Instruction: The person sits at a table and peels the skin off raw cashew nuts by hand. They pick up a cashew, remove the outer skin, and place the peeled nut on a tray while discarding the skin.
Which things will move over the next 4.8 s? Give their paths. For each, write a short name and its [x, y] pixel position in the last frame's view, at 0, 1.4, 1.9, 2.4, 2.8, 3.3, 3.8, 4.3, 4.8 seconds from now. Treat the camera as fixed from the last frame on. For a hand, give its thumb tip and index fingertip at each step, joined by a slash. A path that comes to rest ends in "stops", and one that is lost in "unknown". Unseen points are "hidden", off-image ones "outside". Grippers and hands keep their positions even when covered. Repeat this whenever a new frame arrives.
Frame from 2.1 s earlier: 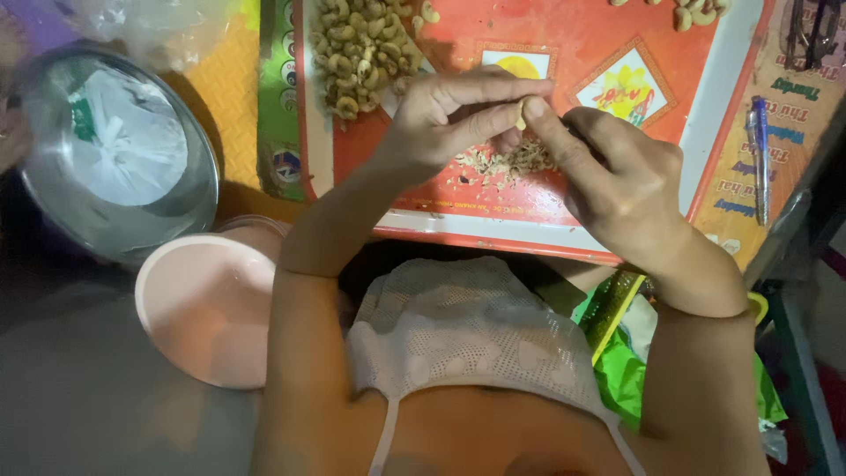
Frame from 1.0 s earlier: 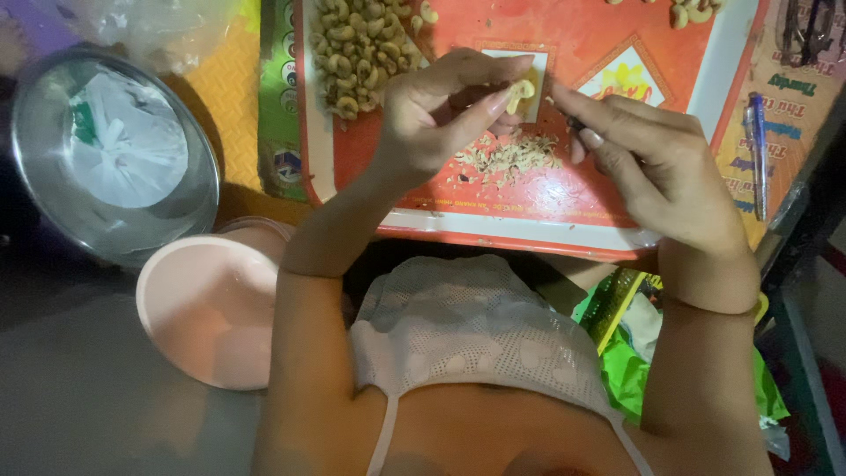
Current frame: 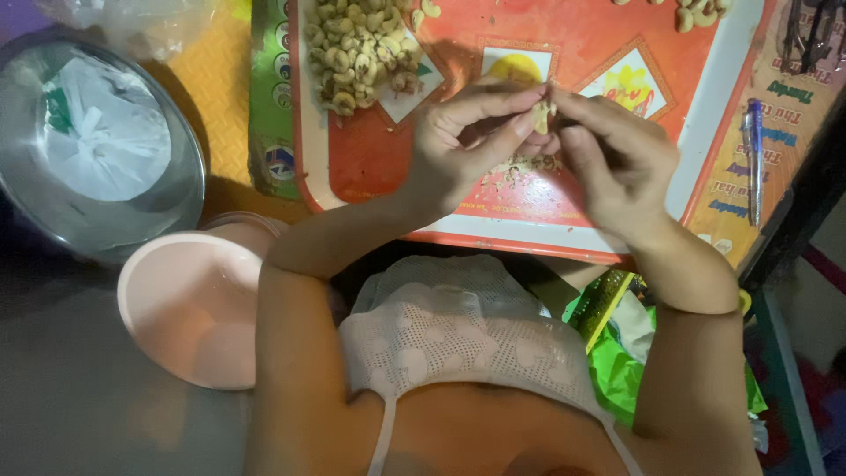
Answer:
cashew nut: [542, 118] [532, 98] hidden hidden hidden hidden hidden hidden hidden
cashew nut: hidden hidden hidden hidden hidden [570, 109] [542, 134] [535, 148] [536, 152]
small black-handled peeling knife: [558, 122] [565, 128] [553, 146] [564, 137] [568, 137] [615, 139] [572, 158] [563, 170] hidden
left hand: [528, 126]/[541, 96] [528, 99]/[536, 78] unknown
right hand: [569, 130]/[561, 94] [574, 141]/[555, 105] [545, 159]/[557, 149] [549, 145]/[567, 143] [548, 147]/[575, 144] [623, 150]/[618, 104] [579, 169]/[570, 121] [578, 174]/[560, 140] [580, 176]/[553, 156]

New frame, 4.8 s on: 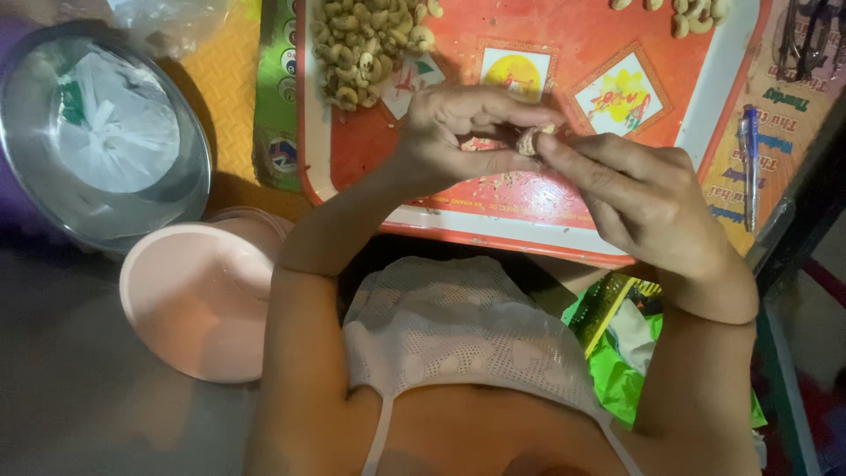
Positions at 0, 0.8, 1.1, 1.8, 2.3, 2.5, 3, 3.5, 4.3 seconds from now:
cashew nut: [531, 140] [522, 153] [522, 148] [527, 150] [530, 147] [534, 148] [535, 118] [535, 124] [532, 144]
small black-handled peeling knife: hidden hidden hidden hidden hidden hidden [578, 144] [558, 161] [558, 167]
left hand: [535, 174]/[545, 121] [529, 178]/[540, 132] [537, 175]/[539, 126] [535, 176]/[547, 123] [536, 173]/[542, 118] [540, 169]/[545, 114] [530, 140]/[543, 91] [533, 145]/[545, 93] [528, 153]/[552, 110]
right hand: [575, 166]/[548, 145] [576, 177]/[542, 157] [570, 178]/[534, 155] [564, 166]/[531, 145] [566, 164]/[539, 138] [570, 156]/[541, 136] [591, 152]/[571, 112] [566, 164]/[545, 127] [563, 166]/[541, 135]

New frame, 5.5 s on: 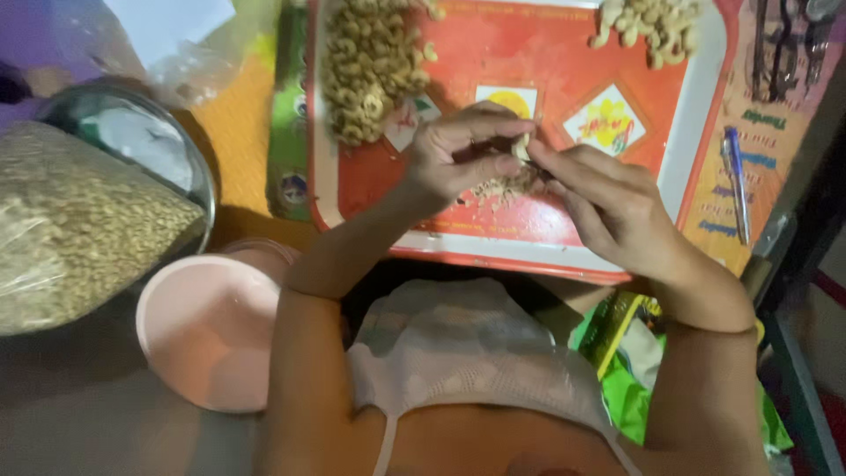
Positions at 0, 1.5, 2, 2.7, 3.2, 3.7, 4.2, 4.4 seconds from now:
left hand: [523, 166]/[530, 122] [519, 170]/[516, 128] [517, 172]/[509, 132] [518, 164]/[518, 124] [514, 171]/[518, 136] [519, 173]/[523, 138] [524, 168]/[523, 127] [521, 167]/[519, 127]
right hand: [558, 181]/[536, 148] [550, 184]/[523, 155] [543, 183]/[525, 162] [544, 179]/[526, 147] [558, 182]/[530, 156] [558, 173]/[536, 147] [556, 180]/[541, 139] [558, 174]/[537, 141]

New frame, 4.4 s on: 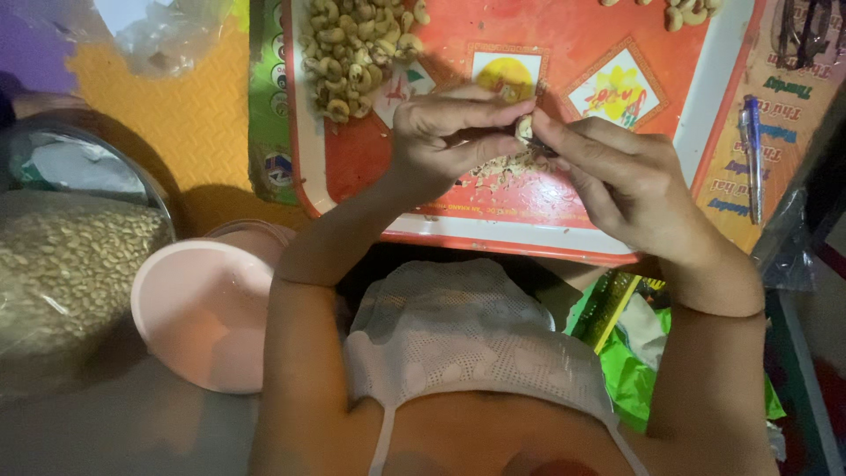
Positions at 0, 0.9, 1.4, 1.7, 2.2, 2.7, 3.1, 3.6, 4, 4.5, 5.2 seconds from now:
small black-handled peeling knife: [546, 149] [551, 146] [563, 129] [570, 118] [545, 153] hidden hidden hidden hidden [571, 106] [546, 159]
left hand: [523, 147]/[522, 102] [524, 139]/[532, 102] [511, 138]/[523, 102] [515, 144]/[529, 98] [520, 152]/[522, 114] [520, 139]/[527, 94] [520, 144]/[531, 104] [522, 149]/[534, 114] [522, 151]/[532, 123] [524, 148]/[540, 109] [521, 148]/[509, 125]
right hand: [564, 155]/[543, 118] [573, 146]/[542, 112] [554, 132]/[542, 99] [568, 139]/[566, 93] [564, 158]/[541, 121] [581, 136]/[544, 114] [562, 140]/[544, 114] [566, 147]/[549, 112] [571, 139]/[544, 114] [569, 122]/[569, 87] [556, 170]/[543, 127]

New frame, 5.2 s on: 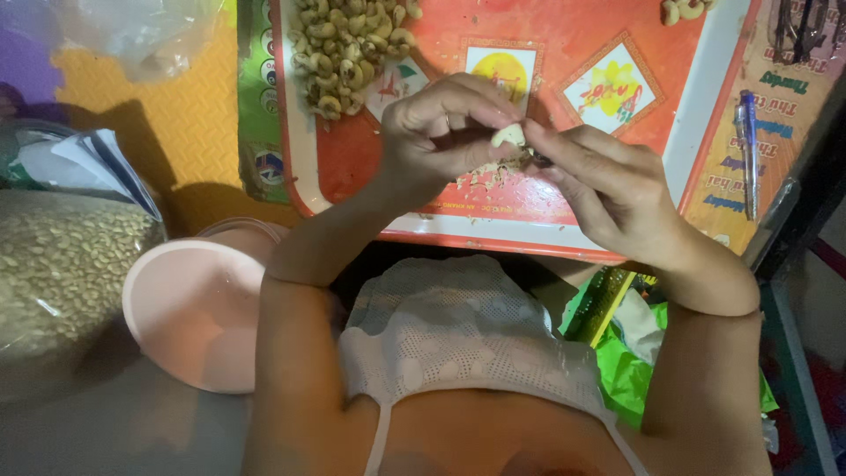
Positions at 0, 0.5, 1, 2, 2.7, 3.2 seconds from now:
cashew nut: [509, 135] [510, 139] [513, 138] [510, 128] [514, 122] [513, 116]
small black-handled peeling knife: [539, 159] [537, 161] [541, 159] [543, 151] [549, 146] [540, 133]
left hand: [514, 148]/[502, 124] [517, 148]/[502, 131] [516, 146]/[505, 126] [513, 142]/[504, 119] [518, 135]/[518, 101] [518, 135]/[521, 61]
right hand: [550, 169]/[536, 126] [558, 160]/[538, 131] [558, 164]/[541, 126] [553, 161]/[540, 119] [554, 151]/[531, 114] [551, 137]/[523, 112]

